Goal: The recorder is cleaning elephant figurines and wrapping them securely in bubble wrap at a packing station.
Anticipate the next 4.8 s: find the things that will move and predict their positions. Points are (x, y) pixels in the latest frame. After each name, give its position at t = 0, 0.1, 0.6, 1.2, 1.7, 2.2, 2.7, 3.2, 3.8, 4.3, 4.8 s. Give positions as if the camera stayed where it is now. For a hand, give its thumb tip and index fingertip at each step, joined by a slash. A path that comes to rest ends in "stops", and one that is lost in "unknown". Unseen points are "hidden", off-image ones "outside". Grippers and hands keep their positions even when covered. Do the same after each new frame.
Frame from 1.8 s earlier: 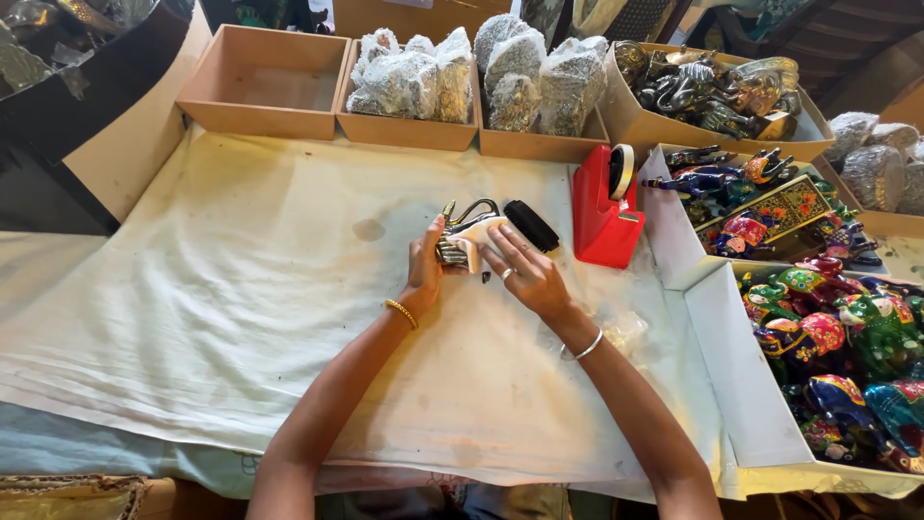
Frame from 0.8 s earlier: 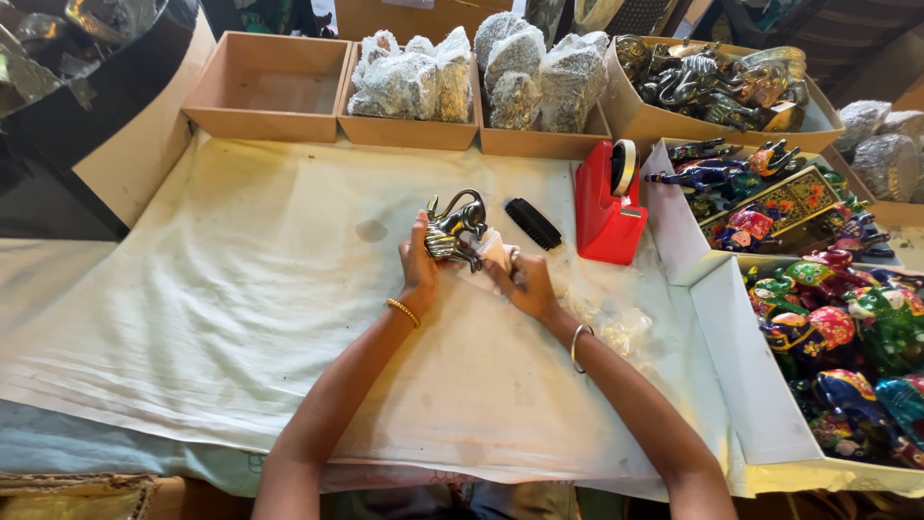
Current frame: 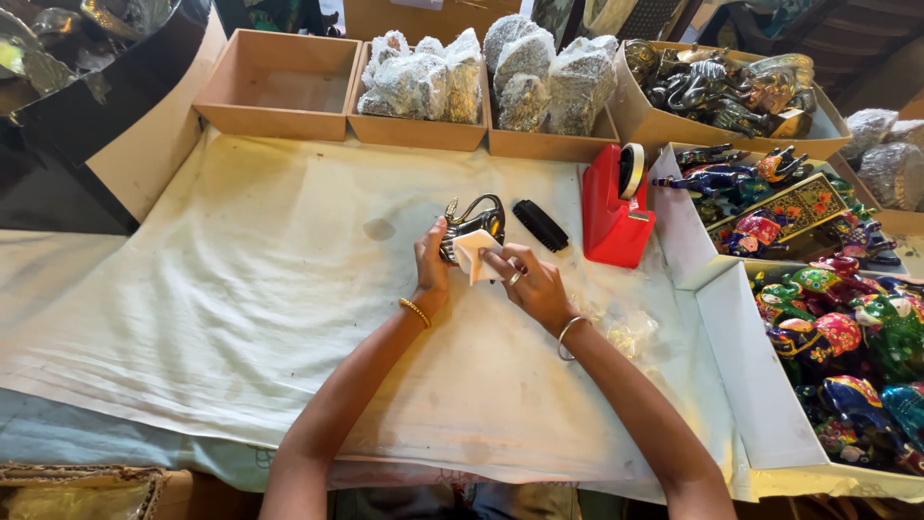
black and gold elephant figurine: (471, 230) (469, 230) (462, 238) (458, 236) (467, 211) (459, 248) (468, 249) (470, 257) (476, 256) (470, 255) (491, 232)
folded white wiping cloth: (475, 254) (477, 255) (489, 242) (494, 245) (479, 231) (472, 227) (485, 219) (478, 221) (486, 215) (482, 216) (449, 234)
right hand: (503, 271)/(483, 252) (505, 265)/(484, 256) (497, 267)/(499, 231) (495, 274)/(499, 259) (471, 267)/(459, 223) (472, 252)/(464, 222) (489, 239)/(483, 205) (495, 238)/(476, 201) (496, 229)/(478, 208) (488, 241)/(476, 205) (461, 262)/(435, 237)

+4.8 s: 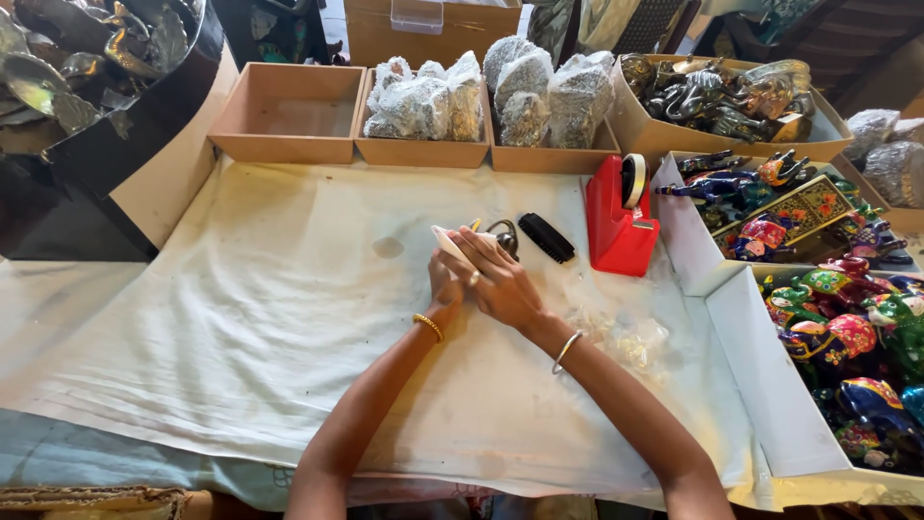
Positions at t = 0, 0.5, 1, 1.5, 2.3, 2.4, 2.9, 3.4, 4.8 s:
black and gold elephant figurine: (498, 243) (502, 243) (492, 264) (491, 276) (479, 266) (477, 265) (481, 266) (482, 267) (509, 256)
folded white wiping cloth: (456, 246) (454, 237) (512, 215) (503, 229) (507, 250) (501, 256) (492, 261) (495, 250) (479, 276)
left hand: (454, 246)/(463, 243) (444, 238)/(470, 254) (518, 285)/(494, 250) (480, 269)/(491, 254) (472, 270)/(474, 229) (469, 273)/(472, 224) (488, 288)/(484, 231) (469, 248)/(488, 243) (430, 243)/(486, 237)
right hand: (468, 272)/(442, 248) (467, 274)/(456, 235) (523, 238)/(510, 204) (511, 246)/(498, 219) (518, 261)/(511, 233) (517, 276)/(500, 238) (517, 280)/(494, 243) (513, 266)/(500, 234) (483, 294)/(470, 283)

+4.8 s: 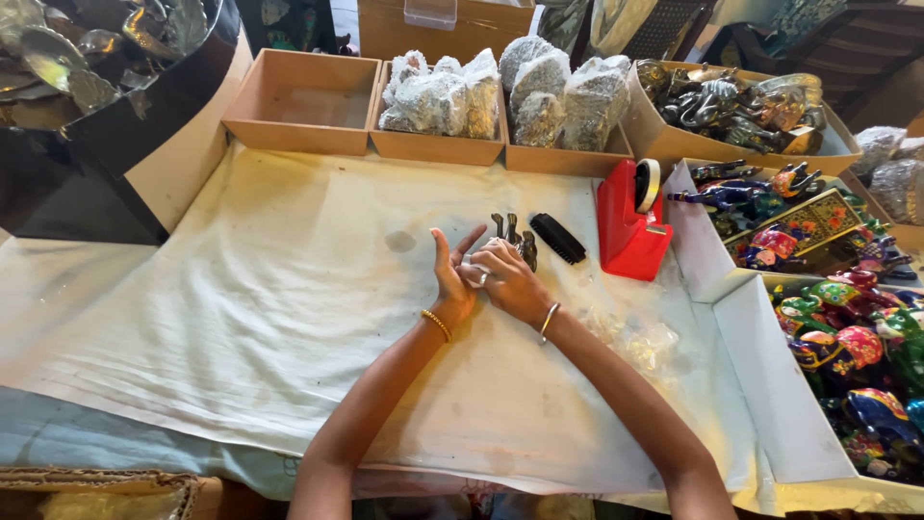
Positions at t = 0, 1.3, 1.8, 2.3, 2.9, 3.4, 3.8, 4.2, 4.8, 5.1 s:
black and gold elephant figurine: (510, 246) (495, 251) (474, 250) (481, 250) (479, 248) (510, 257) stops
folded white wiping cloth: (479, 264) (604, 214) (587, 228) (587, 228) (587, 228) (587, 228) (587, 228) (587, 228) hidden hidden
clear bubble wrap sheet: hidden hidden hidden hidden outside outside (218, 458) (361, 320) (552, 224) (571, 233)
left hand: (430, 231)/(485, 227) (477, 238)/(474, 225) (471, 235)/(472, 224) (391, 272)/(373, 250) outside outside outside/(312, 497) (300, 468)/(216, 364) (588, 279)/(501, 144) (546, 199)/(511, 143)
right hand: (482, 283)/(470, 271) (565, 222)/(566, 208) (470, 282)/(475, 220) (463, 276)/(495, 225) (469, 270)/(478, 251) (414, 309)/(412, 263) (327, 503)/(271, 413) (407, 279)/(389, 264) (585, 169)/(595, 163) (610, 166)/(630, 175)

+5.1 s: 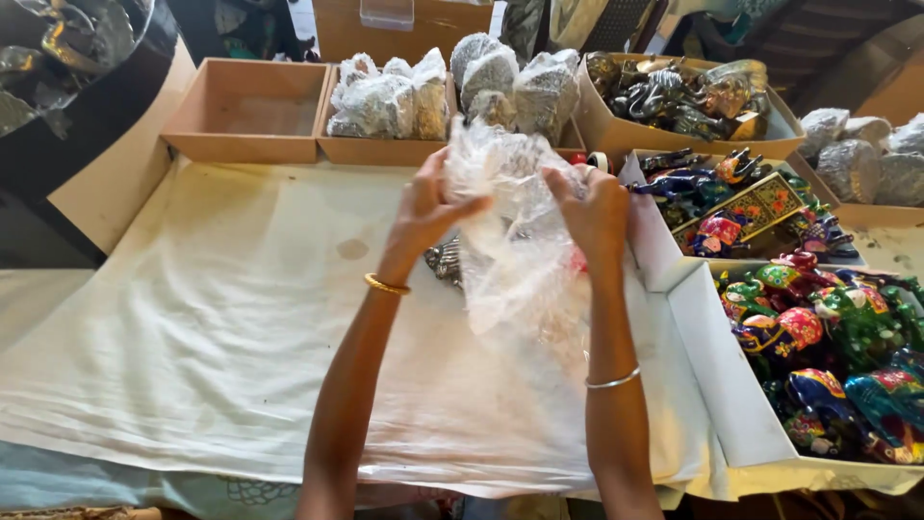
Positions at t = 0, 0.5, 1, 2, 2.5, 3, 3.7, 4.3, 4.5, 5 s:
clear bubble wrap sheet: (517, 231) (497, 223) (514, 226) (510, 247) (488, 199) (496, 256) (441, 360) (436, 289) (438, 289) (434, 263)
left hand: (489, 200)/(456, 147) (415, 180)/(416, 121) (556, 260)/(501, 206) (437, 242)/(409, 169) (386, 139)/(384, 145) (416, 190)/(418, 150) (448, 241)/(475, 206) (462, 201)/(451, 164) (468, 227)/(469, 195) (447, 180)/(429, 165)
right hand: (550, 165)/(572, 172) (519, 190)/(561, 200) (546, 181)/(576, 169) (588, 174)/(612, 196) (588, 168)/(606, 174) (575, 198)/(587, 196) (542, 247)/(512, 173) (485, 208)/(501, 156) (487, 215)/(501, 159) (490, 204)/(500, 160)

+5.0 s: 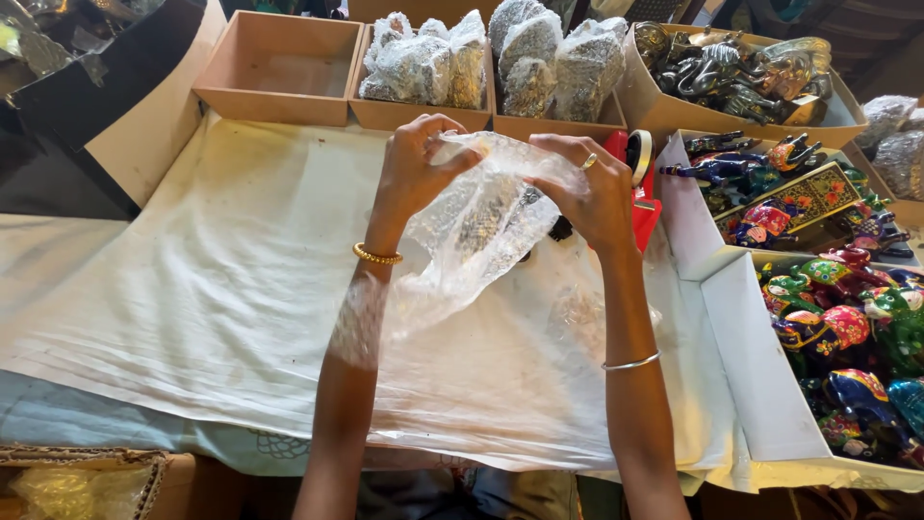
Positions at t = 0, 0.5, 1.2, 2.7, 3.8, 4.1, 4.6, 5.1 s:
clear bubble wrap sheet: (462, 238) (459, 245) (457, 276) (453, 307) (444, 253) (448, 284) (458, 297) (445, 281)
left hand: (480, 154)/(462, 137) (483, 153)/(468, 147) (508, 178)/(476, 139) (500, 201)/(485, 207) (466, 168)/(444, 151) (521, 191)/(508, 121) (527, 191)/(515, 173) (528, 180)/(515, 176)
right hand: (524, 181)/(539, 135) (512, 190)/(529, 150) (500, 181)/(517, 161) (537, 177)/(535, 165) (558, 163)/(554, 164) (538, 170)/(538, 168) (535, 173)/(533, 173) (546, 160)/(543, 172)

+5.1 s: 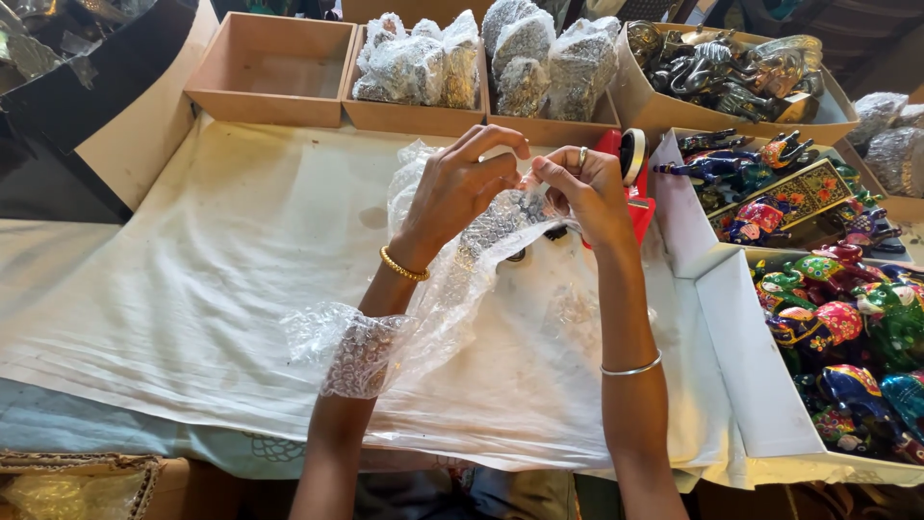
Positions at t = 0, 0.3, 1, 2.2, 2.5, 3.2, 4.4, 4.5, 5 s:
clear bubble wrap sheet: (440, 282) (450, 276) (445, 281) (459, 274) (458, 281) (475, 290) (485, 292) (486, 292) (482, 283)
small scrap of clear tape: hidden hidden hidden hidden hidden (537, 180) (559, 132) (548, 137) (568, 132)
left hand: (522, 180)/(509, 176) (529, 198)/(523, 188) (512, 195)/(502, 176) (508, 172)/(502, 169) (505, 170)/(494, 178) (511, 168)/(496, 169) (553, 200)/(509, 190) (555, 209)/(509, 210) (573, 255)/(525, 200)
right hand: (540, 159)/(538, 171) (556, 149)/(553, 163) (567, 160)/(556, 166) (531, 171)/(533, 167) (529, 177)/(527, 167) (561, 167)/(552, 172) (537, 171)/(569, 124) (534, 178)/(559, 128) (537, 160)/(576, 121)

